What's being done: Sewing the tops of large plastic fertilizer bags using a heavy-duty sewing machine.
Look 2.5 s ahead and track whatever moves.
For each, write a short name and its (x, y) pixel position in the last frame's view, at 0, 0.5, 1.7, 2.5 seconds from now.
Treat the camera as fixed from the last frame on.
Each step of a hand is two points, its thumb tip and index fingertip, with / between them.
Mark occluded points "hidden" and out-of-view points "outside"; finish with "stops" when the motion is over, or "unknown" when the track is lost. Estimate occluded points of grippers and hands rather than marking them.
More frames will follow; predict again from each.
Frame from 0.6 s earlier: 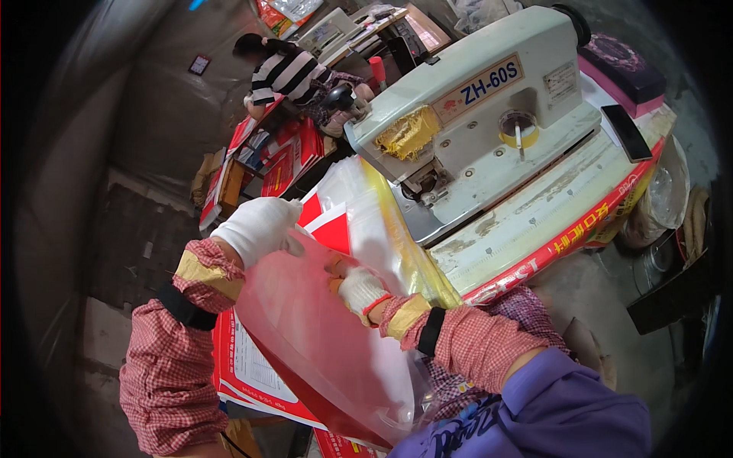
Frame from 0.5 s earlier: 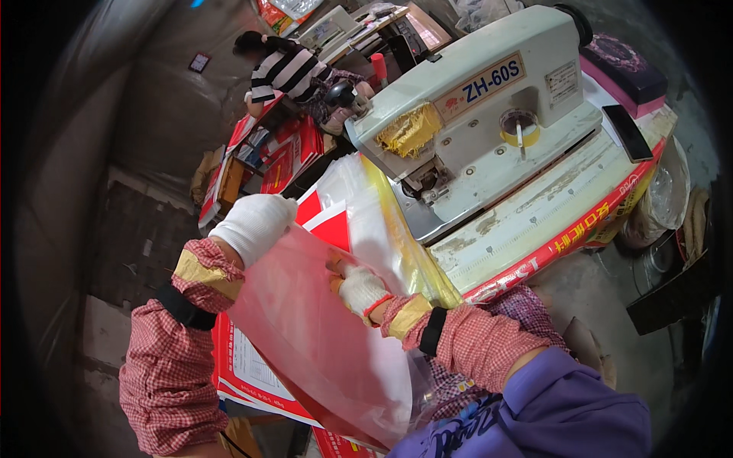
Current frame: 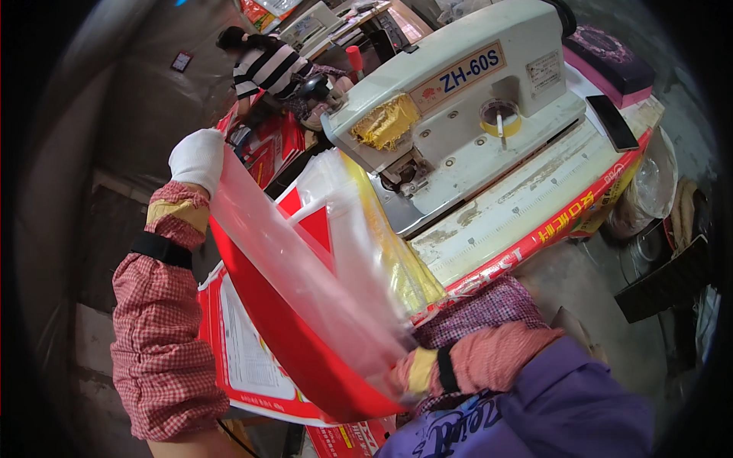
red fertilizer bag with clear plastic liner: (307, 303) (339, 290) (401, 299) (397, 293)
left hand: (211, 147)/(211, 149) (237, 140)/(236, 142) (364, 187)/(367, 183) (380, 197)/(381, 199)
right hand: (323, 381)/(319, 375) (418, 262)/(419, 242) (488, 314)/(478, 308) (512, 349)/(505, 331)

